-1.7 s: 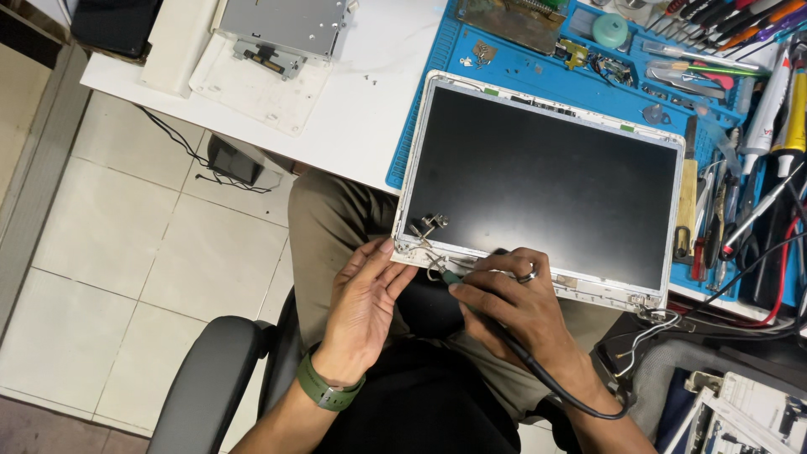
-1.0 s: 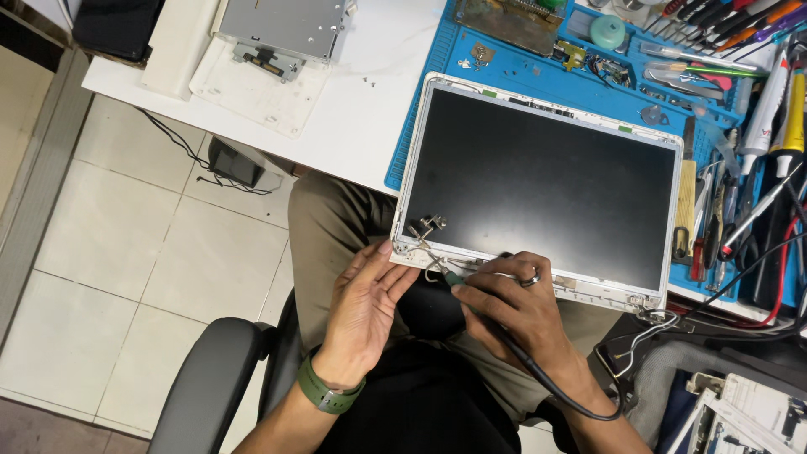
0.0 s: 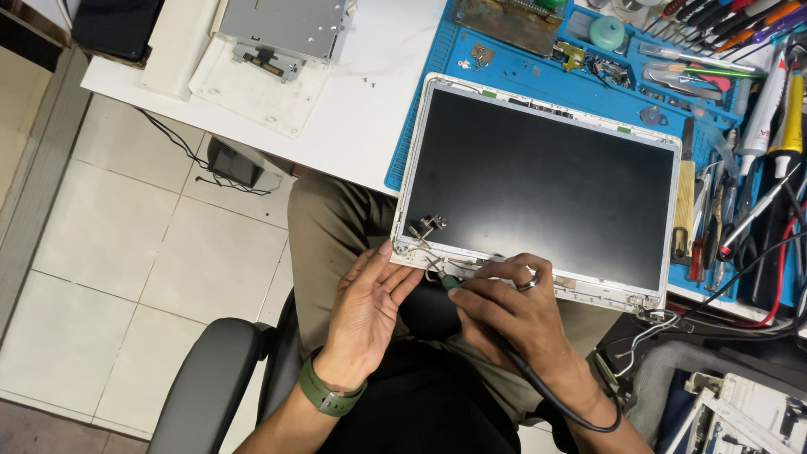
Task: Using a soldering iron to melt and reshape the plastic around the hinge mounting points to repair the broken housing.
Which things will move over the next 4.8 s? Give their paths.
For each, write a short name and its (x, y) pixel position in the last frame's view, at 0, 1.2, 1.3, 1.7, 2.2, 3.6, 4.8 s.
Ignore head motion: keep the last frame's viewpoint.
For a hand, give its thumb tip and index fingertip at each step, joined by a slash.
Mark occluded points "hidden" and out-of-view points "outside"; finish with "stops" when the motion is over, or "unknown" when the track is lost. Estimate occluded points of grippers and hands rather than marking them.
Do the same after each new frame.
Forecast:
soldering iron with green and black handle: (480, 323) (541, 323) (538, 324) (522, 330) (487, 318) (502, 288) (500, 299)
thin black display cable: (429, 279) (435, 280) (433, 281) (429, 313) (385, 249) (378, 252) (376, 252)
left hand: (387, 248)/(393, 248) (446, 291)/(445, 277) (442, 288)/(444, 278) (421, 276)/(425, 276) (416, 232)/(422, 227) (416, 239)/(408, 235) (414, 239)/(408, 236)
right hand: (456, 306)/(453, 299) (520, 313)/(527, 298) (517, 318)/(523, 303) (501, 322)/(507, 308) (462, 304)/(454, 294) (473, 289)/(462, 275) (472, 299)/(466, 285)

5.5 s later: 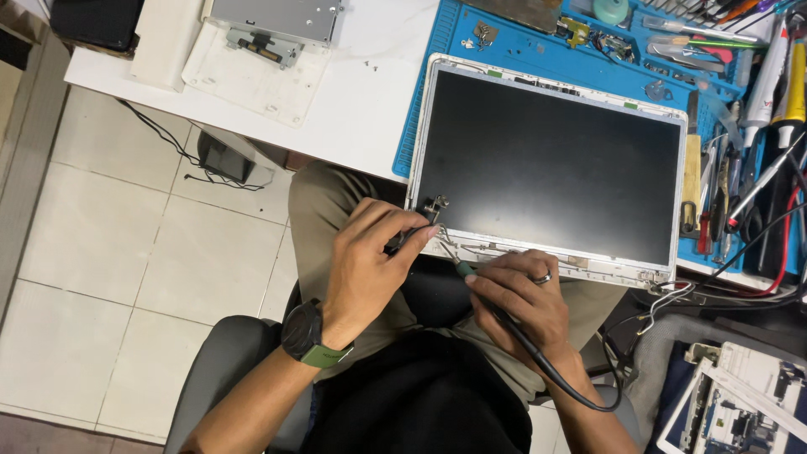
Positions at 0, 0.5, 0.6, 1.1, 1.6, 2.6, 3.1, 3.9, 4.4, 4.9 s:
soldering iron with green and black handle: (496, 309) (490, 309) (491, 308) (496, 310) (489, 306) (492, 308) (490, 304) (500, 307) (498, 293) (508, 287)

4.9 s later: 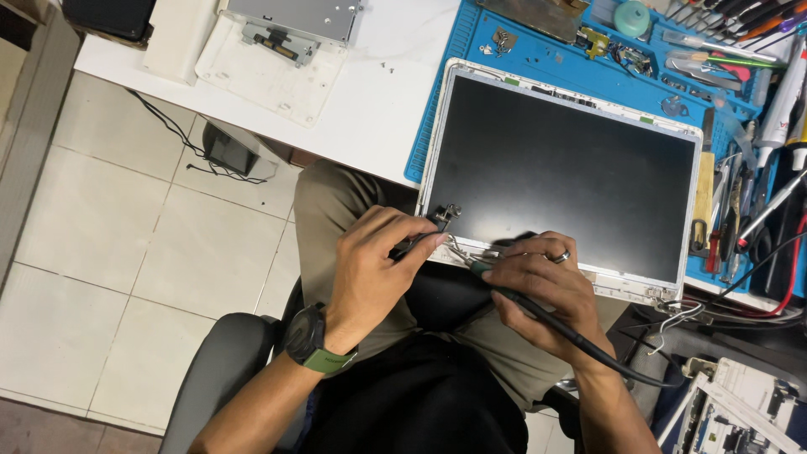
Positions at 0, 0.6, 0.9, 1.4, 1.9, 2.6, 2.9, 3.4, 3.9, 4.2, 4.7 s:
soldering iron with green and black handle: (518, 299) (514, 299) (515, 297) (514, 305) (503, 314) (505, 325) (512, 325) (501, 312) (507, 305) (501, 309) (514, 317)
right hand: (488, 292)/(482, 283) (484, 295)/(478, 283) (486, 292)/(481, 281) (482, 296)/(478, 284) (479, 296)/(473, 288) (484, 304)/(478, 298) (486, 301)/(482, 297) (474, 294)/(466, 287) (481, 291)/(471, 281) (474, 291)/(467, 286) (489, 305)/(485, 296)

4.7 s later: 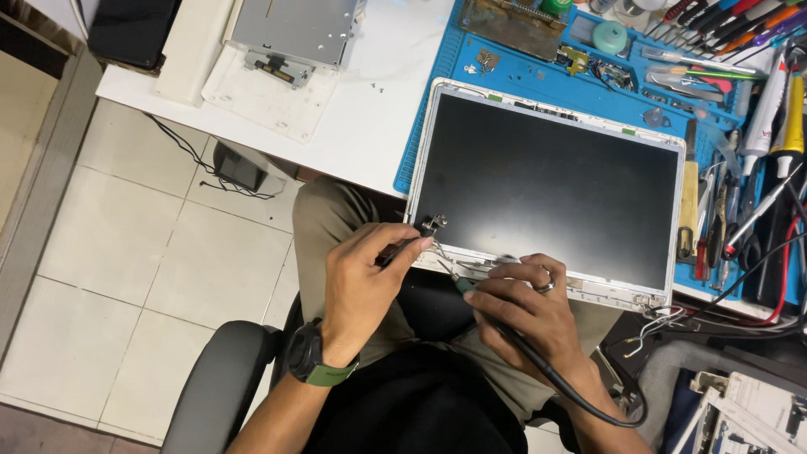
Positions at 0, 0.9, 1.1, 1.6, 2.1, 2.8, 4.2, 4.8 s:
soldering iron with green and black handle: (497, 322) (504, 313) (503, 317) (504, 317) (508, 312) (499, 320) (491, 319) (469, 339)
thin black display cable: (390, 253) (378, 261) (378, 259) (379, 259) (377, 259) stops
left hand: (429, 243)/(418, 238) (421, 242)/(403, 242) stops
right hand: (474, 310)/(469, 301) (475, 303)/(468, 294) (475, 306)/(470, 299) (477, 305)/(471, 298) (479, 305)/(472, 296) (471, 308)/(467, 299) (463, 303)/(460, 293) (447, 324)/(448, 317)

